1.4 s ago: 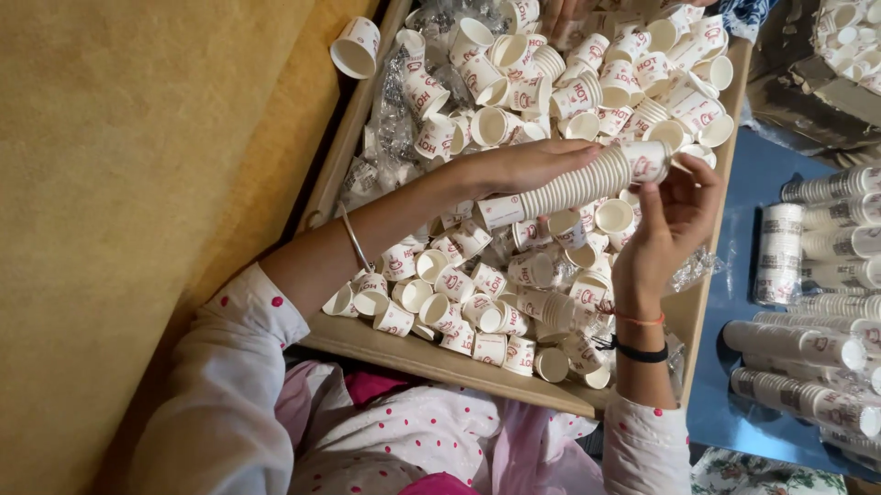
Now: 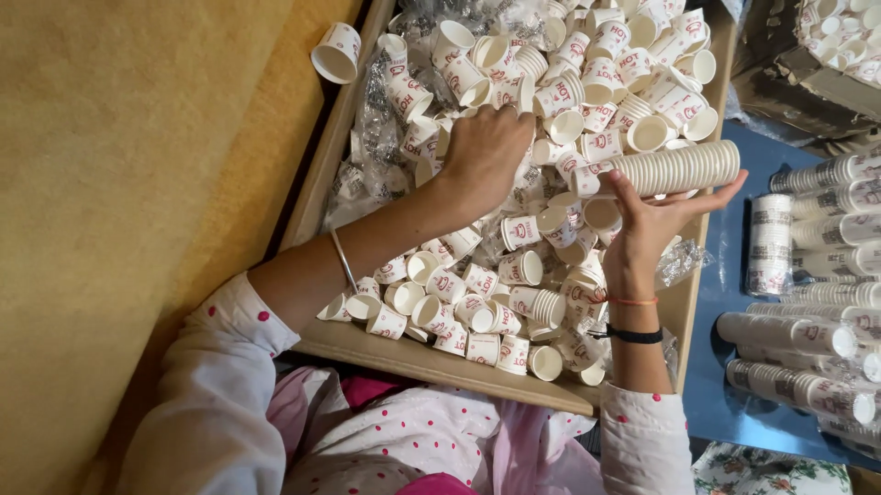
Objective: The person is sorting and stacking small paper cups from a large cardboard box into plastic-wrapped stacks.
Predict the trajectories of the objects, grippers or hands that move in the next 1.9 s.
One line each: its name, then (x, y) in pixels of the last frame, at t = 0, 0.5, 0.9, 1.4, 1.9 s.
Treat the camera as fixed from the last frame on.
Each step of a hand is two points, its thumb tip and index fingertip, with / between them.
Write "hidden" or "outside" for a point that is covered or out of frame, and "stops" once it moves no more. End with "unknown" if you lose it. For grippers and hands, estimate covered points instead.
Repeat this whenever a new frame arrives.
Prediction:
stack of nested paper cups: (658, 170) (661, 171) (710, 184) (673, 205) (577, 174)
clear plastic sleeve: hidden (537, 180) (559, 195) (557, 195) (557, 210)
left hand: (488, 149)/(509, 129) (504, 193)/(507, 199) (533, 184)/(565, 186) (550, 194)/(597, 178) (552, 200)/(606, 153)
right hand: (612, 177)/(746, 167) (613, 179)/(747, 167) (648, 193)/(803, 216) (599, 210)/(764, 250) (601, 220)/(587, 187)

